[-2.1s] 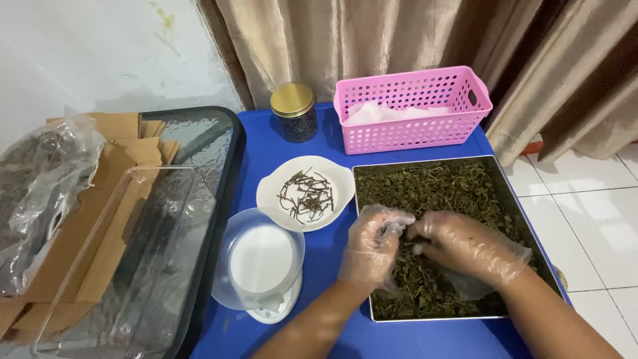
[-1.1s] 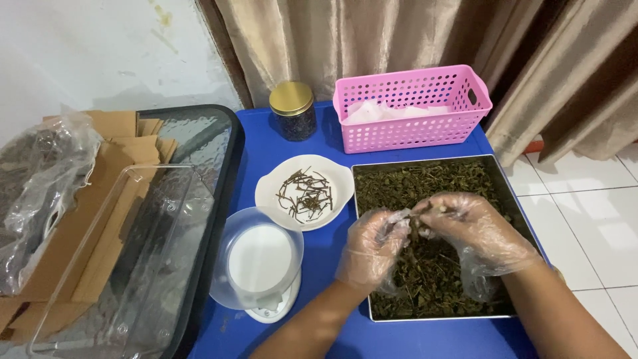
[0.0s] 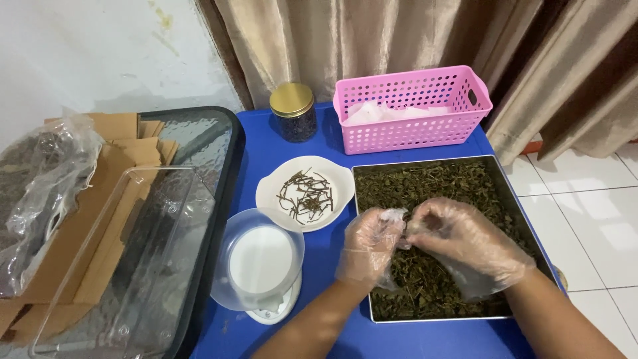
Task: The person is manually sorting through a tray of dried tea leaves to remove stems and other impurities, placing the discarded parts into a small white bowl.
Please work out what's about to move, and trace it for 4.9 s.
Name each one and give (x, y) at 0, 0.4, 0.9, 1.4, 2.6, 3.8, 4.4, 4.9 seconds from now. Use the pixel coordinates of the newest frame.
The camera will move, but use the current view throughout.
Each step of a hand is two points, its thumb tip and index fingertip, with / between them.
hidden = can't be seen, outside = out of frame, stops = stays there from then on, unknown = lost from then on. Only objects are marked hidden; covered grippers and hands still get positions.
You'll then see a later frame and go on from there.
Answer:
left hand: (404, 224)/(400, 220) (408, 223)/(406, 217) (403, 228)/(403, 205) (419, 266)/(430, 241) (418, 271)/(416, 267) (409, 242)/(409, 218) (408, 238)/(409, 210) (405, 232)/(405, 213)
right hand: (409, 247)/(409, 239) (422, 226)/(418, 219) (452, 209)/(432, 211) (443, 206)/(430, 201) (433, 225)/(419, 219) (426, 226)/(416, 220) (430, 215)/(427, 226) (422, 211)/(429, 225)

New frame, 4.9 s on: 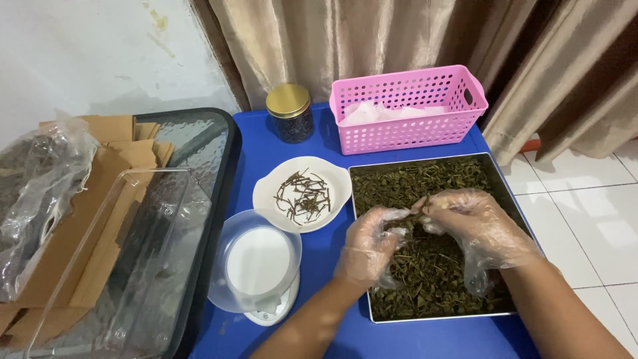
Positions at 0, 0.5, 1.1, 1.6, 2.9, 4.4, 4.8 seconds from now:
clump of dried tea leaves: (407, 221) (394, 215) (391, 219) (394, 216) (393, 217) (404, 215) (406, 217)
left hand: (402, 230)/(402, 211) (392, 231)/(385, 209) (396, 222)/(394, 203) (390, 221)/(385, 201) (393, 224)/(394, 201) (407, 239)/(404, 204) (406, 238)/(402, 208)
right hand: (419, 209)/(426, 223) (431, 208)/(425, 205) (427, 205)/(418, 207) (428, 209)/(421, 207) (424, 213)/(421, 208) (417, 223)/(415, 211) (420, 218)/(416, 208)

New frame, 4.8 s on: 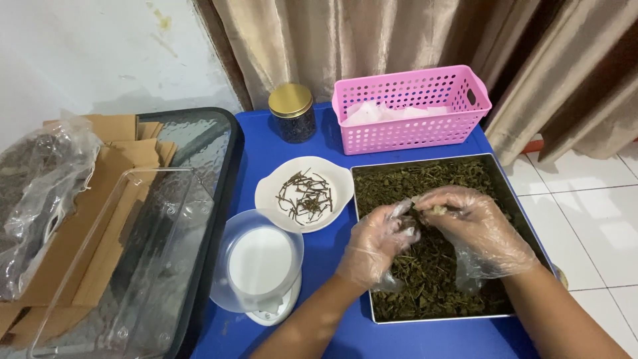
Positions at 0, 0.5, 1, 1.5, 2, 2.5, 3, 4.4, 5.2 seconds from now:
bunch of tea stems: hidden hidden hidden (425, 212) (435, 207) (349, 175) (291, 183) stops
left hand: (409, 240)/(405, 209) (404, 236)/(408, 204) (409, 244)/(412, 211) (413, 238)/(409, 213) (402, 241)/(411, 221) (412, 253)/(417, 241) (396, 256)/(425, 239) (415, 269)/(424, 252) (411, 272)/(419, 253)
right hand: (423, 220)/(419, 209) (413, 231)/(408, 224) (404, 236)/(407, 230) (419, 223)/(424, 215) (437, 210)/(437, 201) (347, 179)/(348, 179) (351, 167)/(347, 169) (436, 206)/(456, 198) (431, 222)/(450, 197)

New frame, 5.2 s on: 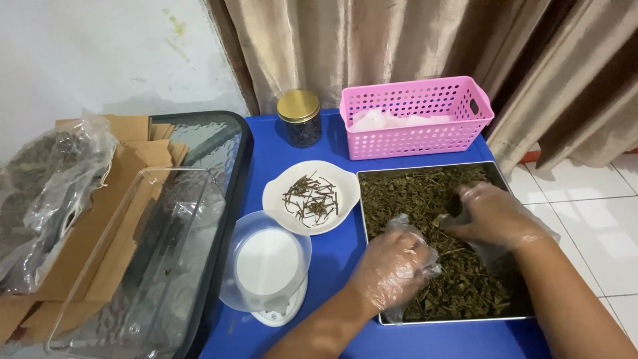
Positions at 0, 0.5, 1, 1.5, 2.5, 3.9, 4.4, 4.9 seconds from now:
clump of dried tea leaves: hidden hidden (434, 211) (425, 225) (412, 223) (414, 229) (423, 213) hidden
left hand: (417, 274)/(425, 256) (418, 274)/(424, 254) (428, 249)/(412, 199) (420, 247)/(421, 206) (414, 235)/(415, 210) (416, 243)/(419, 211) (415, 240)/(416, 208) (406, 235)/(411, 210)
right hand: (437, 226)/(455, 202) (450, 226)/(438, 214) (439, 217)/(431, 207) (419, 234)/(407, 215) (437, 217)/(425, 207) (424, 228)/(416, 221) (440, 210)/(438, 204) (447, 213)/(440, 206)

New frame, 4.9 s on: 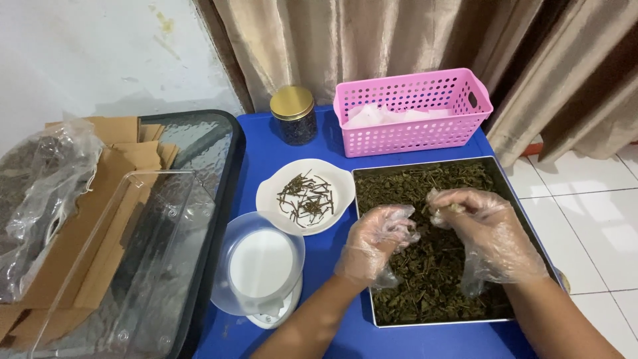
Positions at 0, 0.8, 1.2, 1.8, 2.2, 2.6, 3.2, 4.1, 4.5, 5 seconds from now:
tea sprig with stem: hidden hidden hidden hidden hidden hidden (416, 232) (411, 220) (412, 217) (414, 213)
left hand: (401, 235)/(406, 210) (410, 256)/(402, 204) (415, 245)/(416, 228) (412, 269)/(423, 235) (412, 242)/(412, 257) (408, 241)/(408, 238) (420, 250)/(417, 213) (415, 235)/(411, 222) (427, 242)/(414, 220) (406, 225)/(404, 222)
right hand: (442, 213)/(434, 205) (429, 225)/(424, 219) (428, 217)/(425, 212) (342, 178)/(331, 169) (399, 197)/(397, 201) (438, 233)/(442, 229) (418, 233)/(412, 226) (421, 224)/(417, 219) (424, 219)/(417, 220) (428, 210)/(418, 211)

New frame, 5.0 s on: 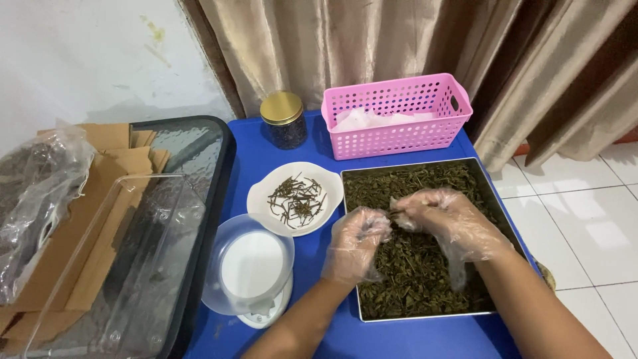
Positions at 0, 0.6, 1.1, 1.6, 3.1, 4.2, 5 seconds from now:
left hand: (389, 224)/(388, 221) (392, 226)/(391, 223) (418, 250)/(407, 237) (402, 261)/(408, 253) (373, 244)/(391, 240) (373, 244)/(393, 241) (398, 234)/(391, 215)
right hand: (408, 209)/(398, 211) (406, 216)/(405, 214) (425, 221)/(423, 224) (425, 251)/(427, 260) (423, 213)/(418, 210) (406, 232)/(404, 236) (406, 211)/(407, 219)

